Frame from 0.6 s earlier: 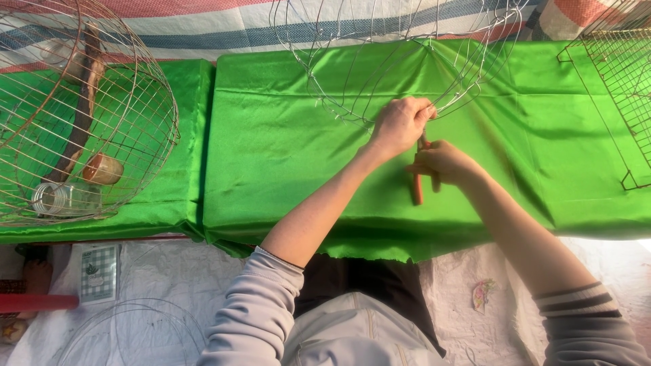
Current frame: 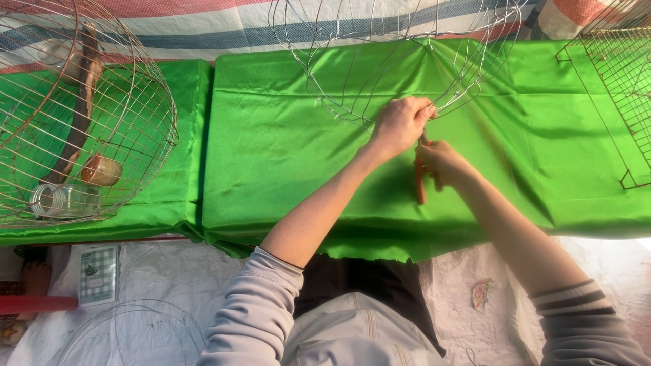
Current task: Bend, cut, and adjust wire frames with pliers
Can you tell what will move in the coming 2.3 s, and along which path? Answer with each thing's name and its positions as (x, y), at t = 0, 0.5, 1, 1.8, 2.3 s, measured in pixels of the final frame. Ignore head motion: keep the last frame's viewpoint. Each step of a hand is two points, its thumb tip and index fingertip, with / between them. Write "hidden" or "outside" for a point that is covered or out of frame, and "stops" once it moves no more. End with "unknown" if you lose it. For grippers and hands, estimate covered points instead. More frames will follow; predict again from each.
right hand: (418, 154)/(418, 163) (416, 155)/(415, 163) (414, 150)/(414, 152) stops

